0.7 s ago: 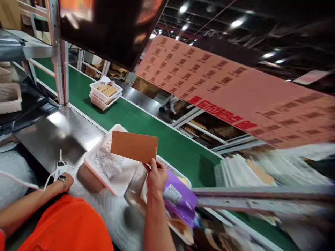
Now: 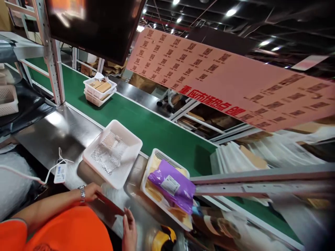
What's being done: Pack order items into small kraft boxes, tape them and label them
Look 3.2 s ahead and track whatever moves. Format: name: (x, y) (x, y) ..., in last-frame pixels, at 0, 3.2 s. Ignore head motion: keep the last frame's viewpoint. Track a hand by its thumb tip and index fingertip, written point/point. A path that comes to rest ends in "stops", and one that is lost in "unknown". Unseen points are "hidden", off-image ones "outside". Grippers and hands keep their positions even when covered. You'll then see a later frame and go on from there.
small kraft box: (110, 204) (101, 205)
yellow tape dispenser: (163, 239) (109, 201)
right hand: (126, 215)/(125, 209) (114, 204)/(110, 203)

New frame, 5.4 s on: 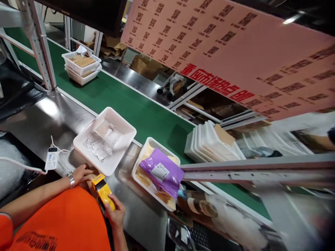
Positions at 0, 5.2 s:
yellow tape dispenser: (104, 193) (126, 195)
left hand: (93, 177)/(94, 174) (95, 168)/(95, 173)
right hand: (104, 201)/(106, 196) (113, 147)/(112, 149)

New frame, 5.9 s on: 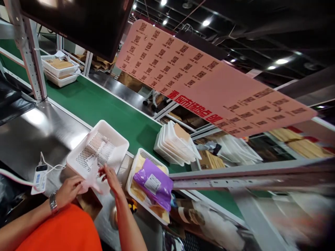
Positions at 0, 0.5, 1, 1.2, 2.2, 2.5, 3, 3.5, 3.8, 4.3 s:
clear bubble wrap pouch: (92, 178) (92, 169) (92, 161) (97, 161) (93, 162) (95, 161) (100, 173) (98, 178) (95, 180) (89, 174)
small item in clear packet: (104, 142) (104, 143) (106, 141) (106, 141) (106, 142) (107, 143) (111, 176) (110, 187) (102, 193) hidden
right hand: (101, 166)/(97, 173) (104, 149)/(103, 144) (104, 150)/(102, 157) (107, 159)/(108, 163) (104, 145)/(108, 139) (106, 145)/(108, 144) (105, 181)/(112, 167) (99, 187)/(108, 175) (99, 195)/(99, 181) (96, 195)/(97, 184)

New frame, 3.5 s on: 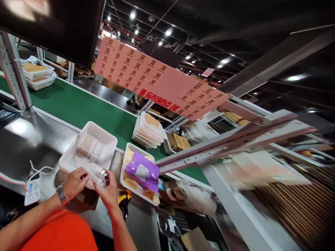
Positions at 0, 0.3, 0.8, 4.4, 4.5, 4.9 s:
clear bubble wrap pouch: (92, 174) (89, 176) (84, 172) hidden hidden hidden
small item in clear packet: (103, 178) (96, 185) hidden hidden hidden hidden
left hand: (89, 175)/(89, 179) (90, 178)/(90, 183) (92, 184)/(93, 189) (79, 193)/(77, 186) (79, 195)/(76, 186) (79, 190)/(76, 190)
right hand: (94, 182)/(101, 170) (95, 190)/(93, 176) (92, 191)/(92, 181) (89, 202)/(94, 191) (88, 206)/(92, 195) (88, 212)/(90, 201)

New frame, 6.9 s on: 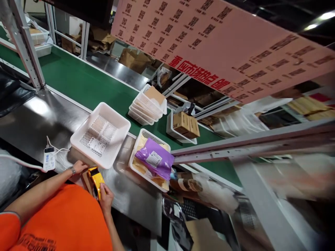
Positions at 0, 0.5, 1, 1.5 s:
yellow tape dispenser: (96, 181) (95, 182) (97, 189) (96, 188)
right hand: (101, 184)/(97, 186) (99, 187)/(96, 187) (94, 197)/(96, 189) (94, 197)/(96, 191)

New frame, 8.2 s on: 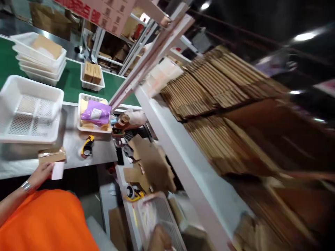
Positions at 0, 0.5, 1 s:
white shipping label: (58, 170) (69, 162) (50, 161)
left hand: (58, 162)/(52, 169) (63, 168)/(63, 170) (41, 163)/(38, 170)

